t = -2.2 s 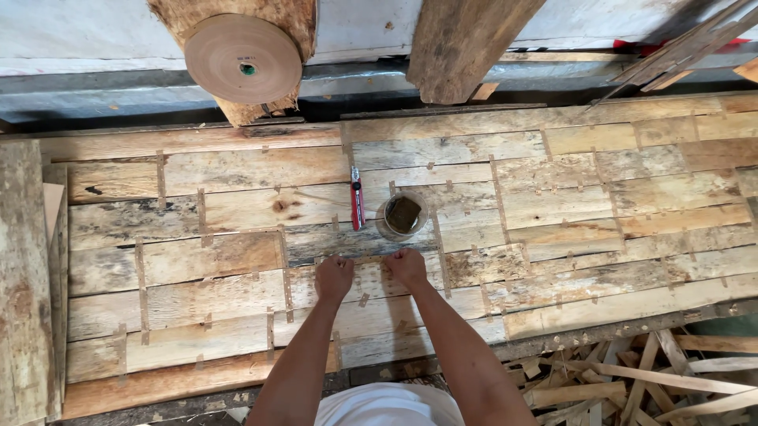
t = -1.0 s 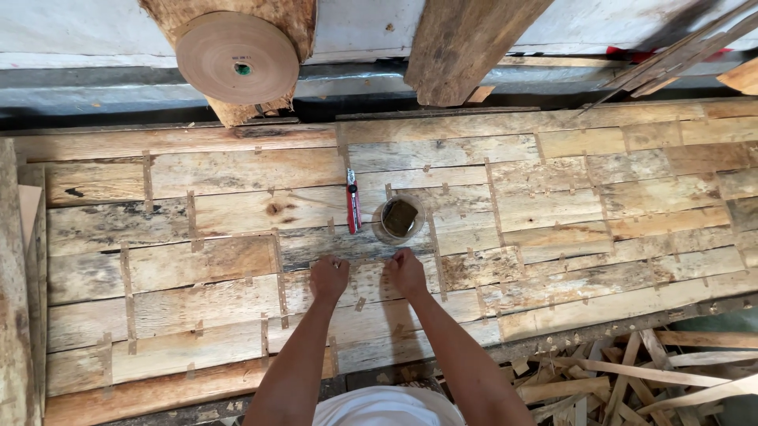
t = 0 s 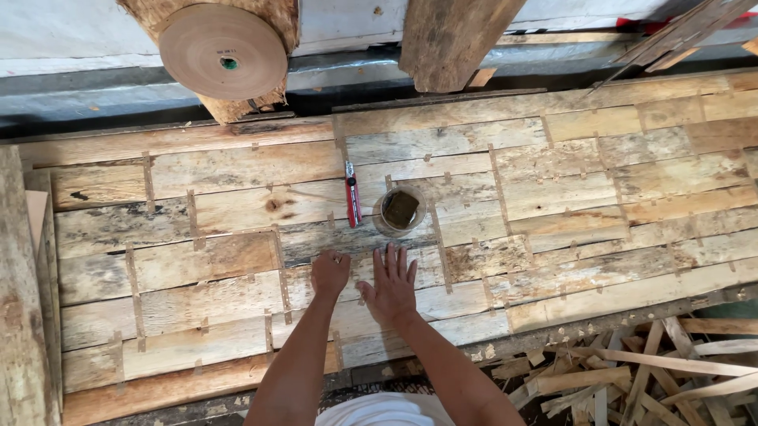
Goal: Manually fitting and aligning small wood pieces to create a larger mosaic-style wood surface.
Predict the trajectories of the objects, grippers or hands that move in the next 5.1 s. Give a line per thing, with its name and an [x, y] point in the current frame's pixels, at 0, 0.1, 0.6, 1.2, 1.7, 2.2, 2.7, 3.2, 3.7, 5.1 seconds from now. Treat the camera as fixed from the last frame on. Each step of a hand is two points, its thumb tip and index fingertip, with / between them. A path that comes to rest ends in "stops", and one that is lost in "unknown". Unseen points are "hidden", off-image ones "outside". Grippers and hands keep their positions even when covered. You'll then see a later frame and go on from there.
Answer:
short strip of brown paper tape: [353, 257] [352, 256] [350, 256] [356, 257] [356, 256] [353, 257] [355, 257] [356, 257] [358, 259] [344, 274]
left hand: [347, 255]/[342, 261] [347, 254]/[342, 260] [347, 254]/[343, 258] [348, 255]/[342, 261] [348, 254]/[343, 258] [350, 256]/[347, 256] [351, 257]/[346, 256] [353, 257]/[348, 255] [354, 261]/[354, 258] [339, 273]/[338, 271]
right hand: [360, 281]/[379, 249] [358, 281]/[378, 250] [347, 281]/[363, 250] [368, 278]/[392, 250] [362, 278]/[385, 249] [354, 282]/[366, 250] [364, 266]/[370, 255] [360, 253]/[372, 259] [359, 253]/[371, 260] [383, 236]/[395, 217]

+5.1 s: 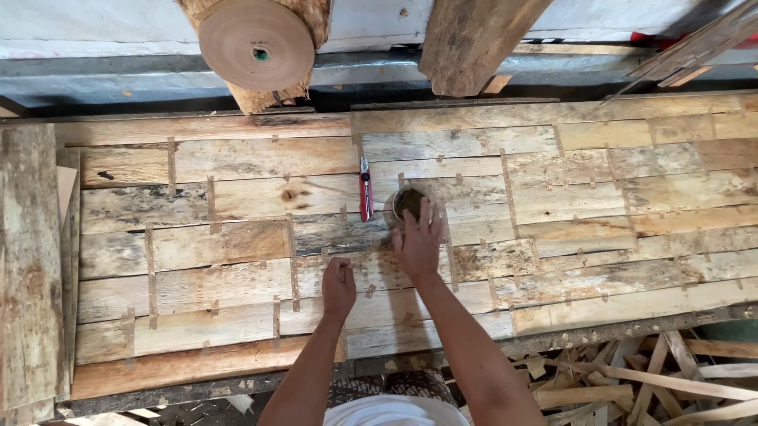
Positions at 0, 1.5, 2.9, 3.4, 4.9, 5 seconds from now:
right hand: [394, 231]/[406, 214] [362, 276]/[368, 252] [359, 279]/[369, 249] [362, 274]/[371, 243] [377, 271]/[397, 241] [376, 273]/[395, 242]

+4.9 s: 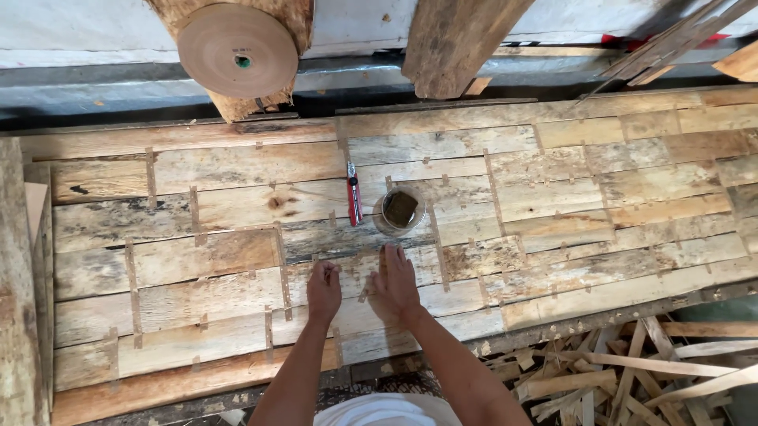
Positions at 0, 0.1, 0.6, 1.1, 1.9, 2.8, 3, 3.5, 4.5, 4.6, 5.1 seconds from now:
short strip of brown paper tape: [336, 269] [336, 269] [334, 271] [332, 275] [325, 296] [352, 281] [377, 264] [402, 239] [401, 213] [401, 214] [395, 216]
left hand: [335, 268]/[333, 267] [336, 268]/[334, 269] [333, 271]/[337, 268] [333, 279]/[331, 270] [327, 297]/[326, 297] [347, 285]/[348, 284] [373, 266]/[373, 265] [395, 241]/[394, 241] [397, 214]/[393, 206] [396, 212]/[391, 209] [391, 217]/[390, 212]
right hand: [369, 276]/[387, 245] [368, 278]/[385, 246] [352, 285]/[368, 251] [390, 263]/[395, 232] [375, 294]/[383, 264] [447, 256]/[448, 254] [414, 250]/[412, 247] [410, 237]/[409, 235] [400, 215]/[418, 201] [398, 215]/[416, 205] [395, 213]/[414, 209]

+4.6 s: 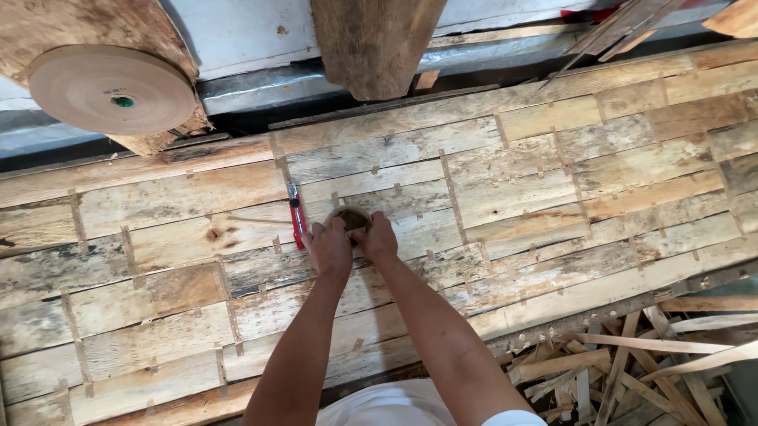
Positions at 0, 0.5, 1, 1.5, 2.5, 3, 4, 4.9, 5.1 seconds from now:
short strip of brown paper tape: [353, 233] [348, 235] [355, 258] [385, 326] [389, 333] stops
left hand: [346, 233]/[341, 230] [340, 240]/[339, 233] [337, 263]/[336, 260] [375, 324]/[372, 325] [381, 331]/[377, 332] [380, 328]/[376, 329] stops
right hand: [351, 234]/[371, 219] [349, 230]/[371, 222] [378, 222]/[384, 217] [400, 320]/[408, 322] [397, 331]/[405, 331] [397, 335]/[404, 335] [396, 338]/[404, 336] [397, 338]/[410, 324] [398, 340]/[409, 323]

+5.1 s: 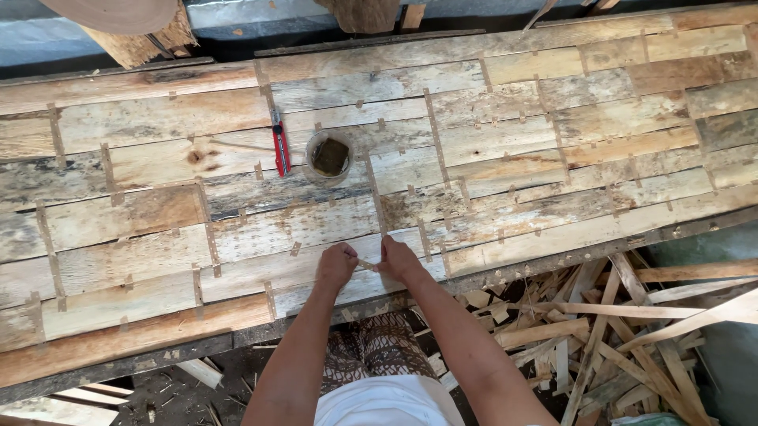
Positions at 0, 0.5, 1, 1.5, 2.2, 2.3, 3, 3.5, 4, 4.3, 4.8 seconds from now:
left hand: [355, 259]/[354, 257] [355, 257]/[351, 253] [352, 258]/[347, 253] [350, 256]/[350, 251] [355, 262]/[352, 259] [355, 262]/[353, 259] [352, 261]/[351, 261] [340, 262]/[335, 254] [343, 266]/[339, 260] [338, 263]/[334, 258] [337, 261]/[334, 258]
right hand: [374, 271]/[386, 255] [369, 270]/[387, 253] [360, 266]/[389, 249] [360, 260]/[389, 249] [360, 264]/[388, 245] [360, 264]/[388, 245] [359, 264]/[389, 245] [357, 263]/[389, 243] [357, 266]/[387, 245] [373, 268]/[384, 253] [365, 270]/[385, 257]

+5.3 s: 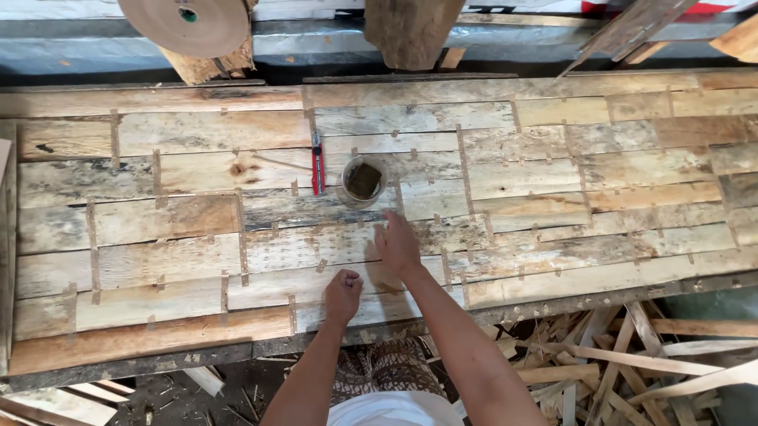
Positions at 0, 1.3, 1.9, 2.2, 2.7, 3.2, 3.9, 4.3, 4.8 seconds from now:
right hand: [377, 232]/[386, 213] [386, 276]/[373, 264] [391, 304]/[377, 284] [397, 312]/[381, 290] [402, 312]/[383, 284] [380, 318]/[373, 297] [380, 322]/[370, 290] [396, 268]/[400, 266] [380, 285]/[396, 281]

